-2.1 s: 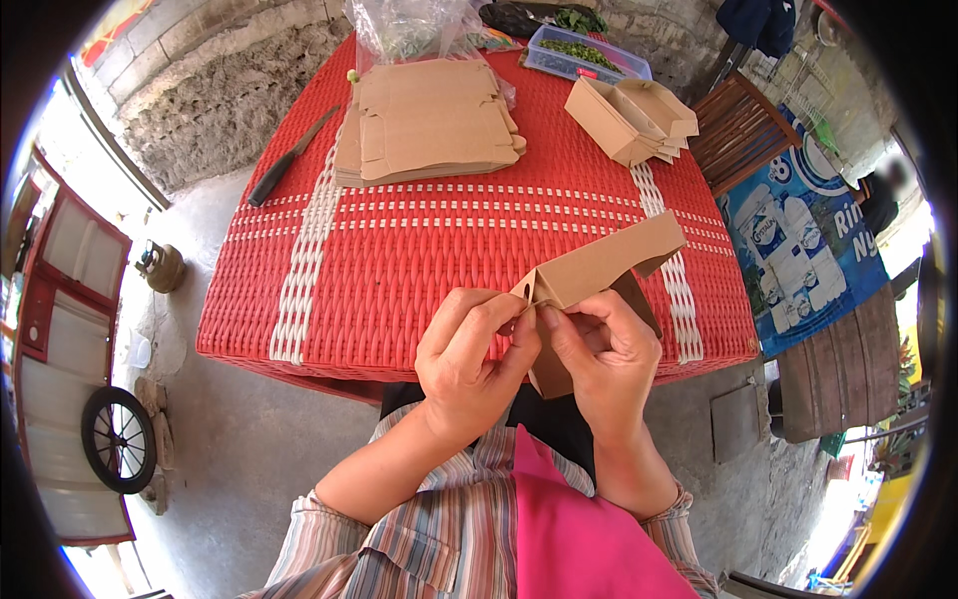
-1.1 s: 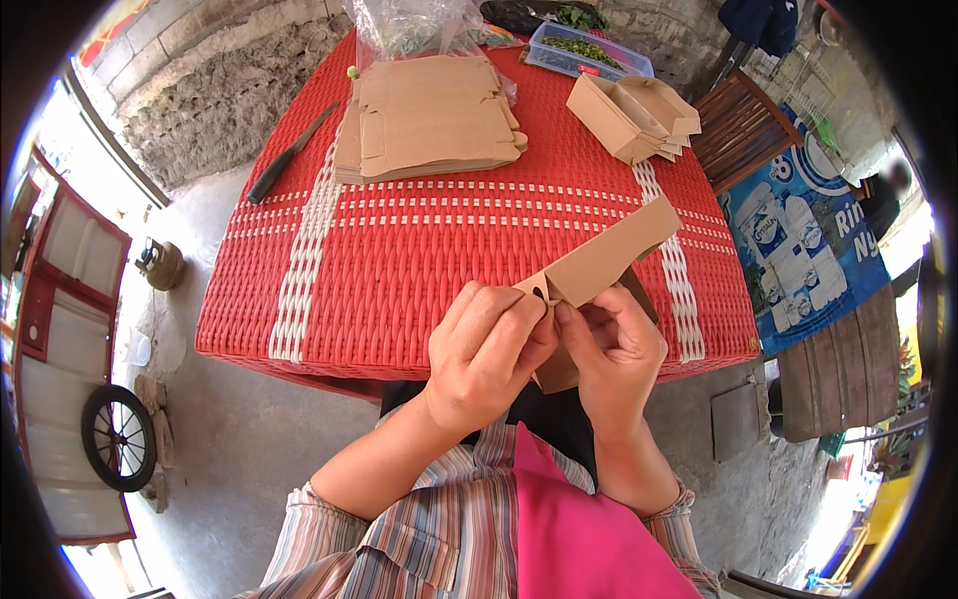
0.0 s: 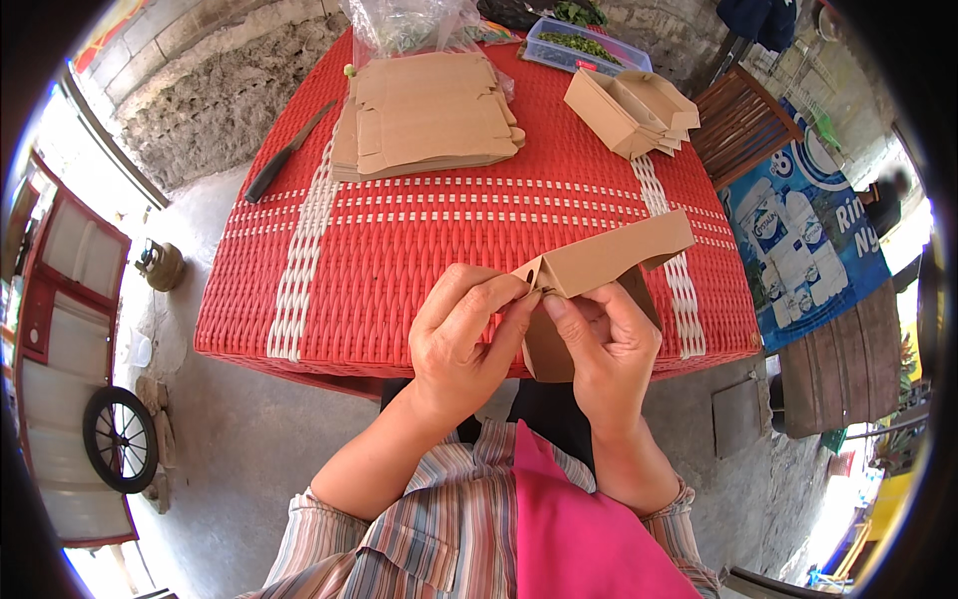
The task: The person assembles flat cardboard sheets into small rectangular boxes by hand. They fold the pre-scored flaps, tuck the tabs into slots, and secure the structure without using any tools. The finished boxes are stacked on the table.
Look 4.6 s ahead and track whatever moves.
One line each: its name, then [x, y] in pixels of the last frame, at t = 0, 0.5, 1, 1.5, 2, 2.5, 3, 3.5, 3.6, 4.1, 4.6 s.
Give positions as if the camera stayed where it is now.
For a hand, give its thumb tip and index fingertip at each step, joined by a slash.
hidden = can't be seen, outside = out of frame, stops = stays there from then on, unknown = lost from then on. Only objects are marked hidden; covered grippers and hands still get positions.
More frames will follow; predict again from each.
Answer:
left hand: [522, 300]/[520, 283] [515, 298]/[518, 276] [512, 298]/[515, 270] [512, 297]/[531, 272] [517, 304]/[536, 278] [507, 301]/[501, 287] [491, 289]/[498, 277] [487, 292]/[484, 283] [487, 299]/[481, 289] [480, 293]/[485, 277] [475, 289]/[479, 278]
right hand: [552, 303]/[552, 287] [553, 300]/[553, 279] [547, 308]/[555, 293] [543, 297]/[553, 282] [557, 295]/[552, 280] [534, 307]/[537, 280] [533, 300]/[531, 270] [520, 303]/[519, 271] [514, 302]/[515, 269] [519, 291]/[517, 264] [515, 289]/[512, 262]

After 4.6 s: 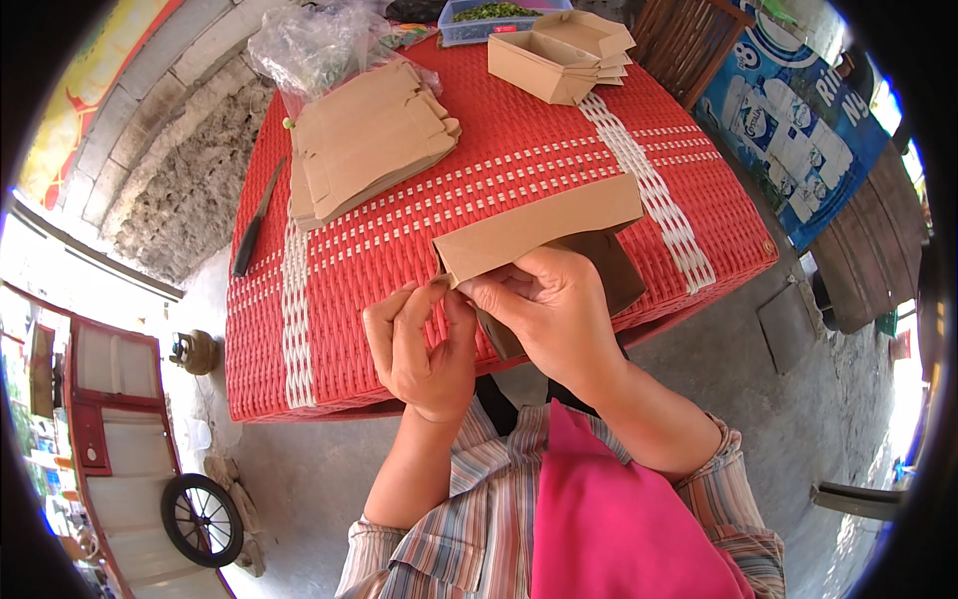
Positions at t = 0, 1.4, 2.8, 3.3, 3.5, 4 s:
brown cardboard box: [546, 247] [549, 270] [547, 250] [551, 251] [552, 253] [542, 211]
left hand: [443, 293]/[436, 283] [458, 302]/[453, 290] [478, 295]/[453, 265] [502, 302]/[468, 246] stops
right hand: [469, 284]/[460, 258] [482, 305]/[478, 277] [495, 286]/[484, 259] [496, 284]/[485, 264] [502, 280]/[493, 258] [492, 275]/[484, 256]

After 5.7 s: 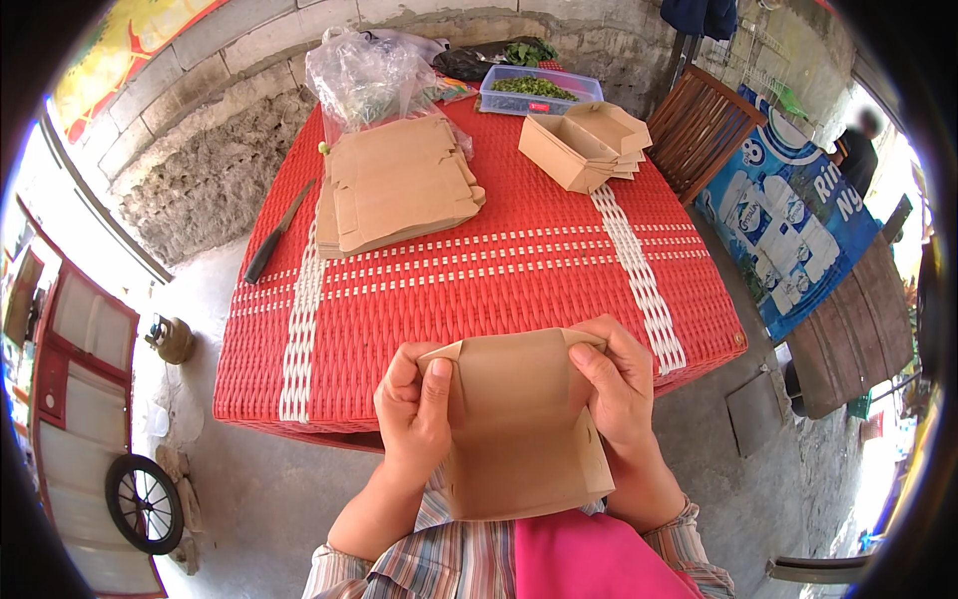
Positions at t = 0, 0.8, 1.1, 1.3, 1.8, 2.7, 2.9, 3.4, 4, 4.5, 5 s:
brown cardboard box: [519, 424] [518, 460] [513, 445] [510, 443] [545, 366] [491, 398] [487, 394] [487, 367] [480, 304] [482, 283] [482, 289]
left hand: [437, 356]/[449, 353] [436, 377]/[430, 422] [437, 345]/[431, 395] [432, 340]/[445, 360] [471, 485]/[468, 345] [428, 466]/[426, 334] [434, 425]/[382, 321] [430, 348]/[433, 337] [441, 279]/[439, 271] [442, 271]/[440, 273] [447, 279]/[445, 276]
right hand: [576, 346]/[557, 335] [558, 374]/[561, 382] [558, 342]/[554, 358] [557, 338]/[556, 358] [656, 270]/[631, 262] [523, 376]/[523, 367] [529, 379]/[526, 372] [526, 355]/[517, 346] [476, 267]/[477, 268] [509, 269]/[518, 258] [521, 270]/[523, 265]

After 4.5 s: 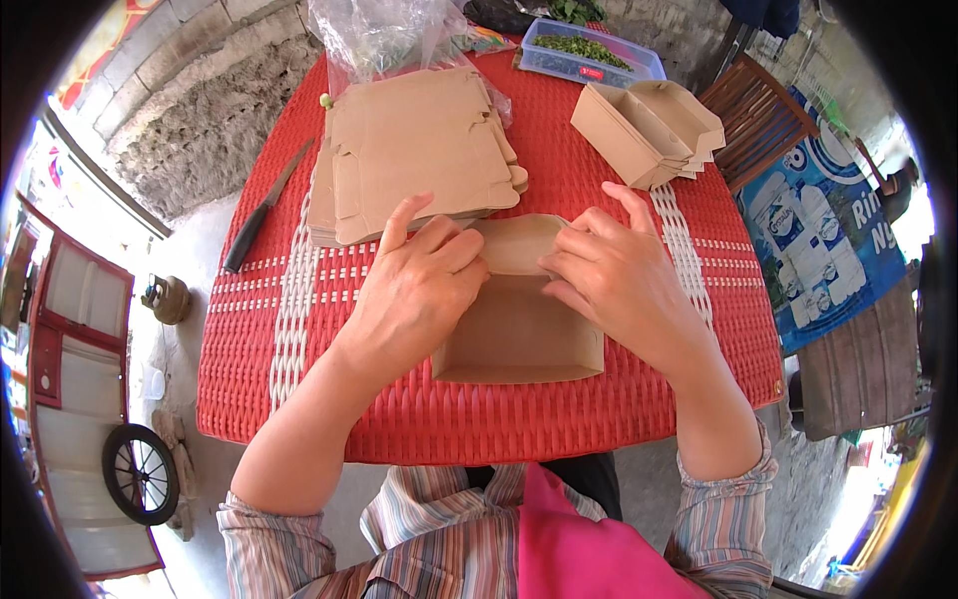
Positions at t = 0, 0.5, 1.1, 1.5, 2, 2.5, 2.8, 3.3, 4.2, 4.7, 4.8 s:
brown cardboard box: [518, 302] [518, 310] [515, 332] [528, 334] [536, 319] [467, 345] [465, 361] [535, 321] [461, 372] stops
stack of nested cardboard boxes: [645, 133] [645, 133] [645, 133] [645, 133] [644, 132] [595, 242] [582, 235] [638, 218] [564, 289] [561, 299] [563, 298]
left hand: [468, 282]/[465, 284] [474, 293]/[471, 292] [474, 312]/[471, 311] [450, 277]/[397, 197] [465, 293]/[477, 248] [431, 226]/[477, 242] [466, 264]/[483, 239] [486, 287]/[499, 257] [499, 268]/[497, 259] [504, 282]/[498, 263] [506, 284]/[495, 254]
right hand: [554, 287]/[566, 274] [567, 287]/[572, 284] [551, 306]/[544, 302] [536, 299]/[544, 279] [625, 155]/[637, 143] [629, 407]/[595, 381] [630, 403]/[602, 376] [660, 338]/[659, 311] [612, 381]/[622, 334] [521, 447]/[538, 398] [524, 442]/[537, 399]

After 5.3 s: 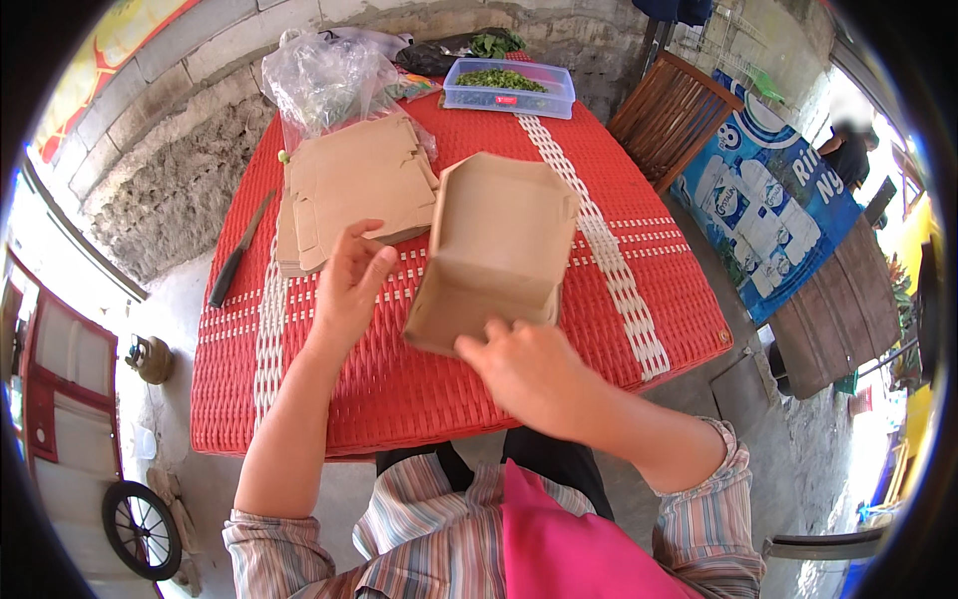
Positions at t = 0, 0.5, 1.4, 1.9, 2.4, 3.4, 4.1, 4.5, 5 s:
brown cardboard box: [415, 322] [497, 175] [510, 174] stops
stack of nested cardboard boxes: [494, 258] [543, 138] stops
flat die-cut cardboard sheet: [361, 186] [361, 186] [364, 186] [425, 287] [447, 312] [449, 308] [451, 313] [454, 313] [459, 356]
left hand: [391, 254]/[386, 230] [364, 252]/[355, 220] [366, 257]/[363, 233] [429, 412]/[436, 392] [439, 395]/[431, 388] [436, 457]/[440, 407] [379, 461]/[391, 417] [405, 428]/[393, 405] [403, 463]/[401, 436]
right hand: [495, 360]/[489, 351] [517, 187]/[511, 175] [429, 236]/[413, 221] [531, 377]/[508, 365] [530, 376]/[525, 366] [467, 445]/[453, 410] [546, 412]/[535, 394] [534, 420]/[552, 353] [548, 425]/[528, 400]

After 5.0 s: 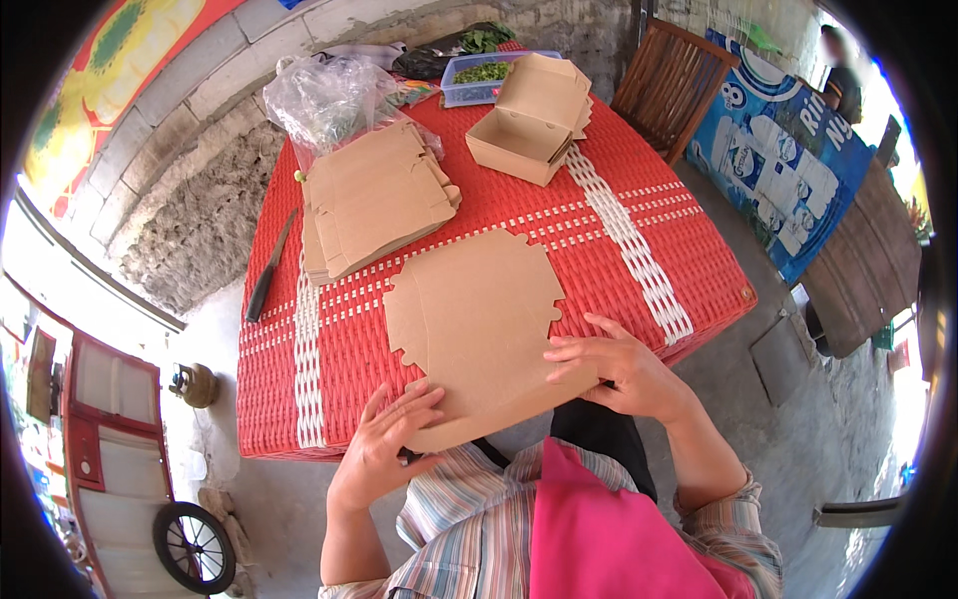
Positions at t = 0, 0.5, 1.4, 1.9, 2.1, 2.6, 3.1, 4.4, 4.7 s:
flat die-cut cardboard sheet: [482, 338] [472, 302] [473, 300] [475, 298] [476, 301] [473, 310] [499, 385] [477, 328] [486, 323]
left hand: [438, 447]/[434, 420] [432, 349]/[369, 311] [468, 386]/[466, 356] [451, 394]/[449, 368] [442, 396]/[440, 370] [422, 381]/[412, 371] [442, 457]/[456, 426] [447, 384]/[396, 333] [447, 388]/[435, 355]
right hand: [575, 397]/[552, 373] [537, 316]/[551, 256] [486, 401]/[484, 354] [515, 367]/[521, 351] [543, 353]/[548, 343] [561, 345]/[569, 300] [580, 405]/[549, 389] [547, 353]/[546, 298] [503, 418]/[487, 383]

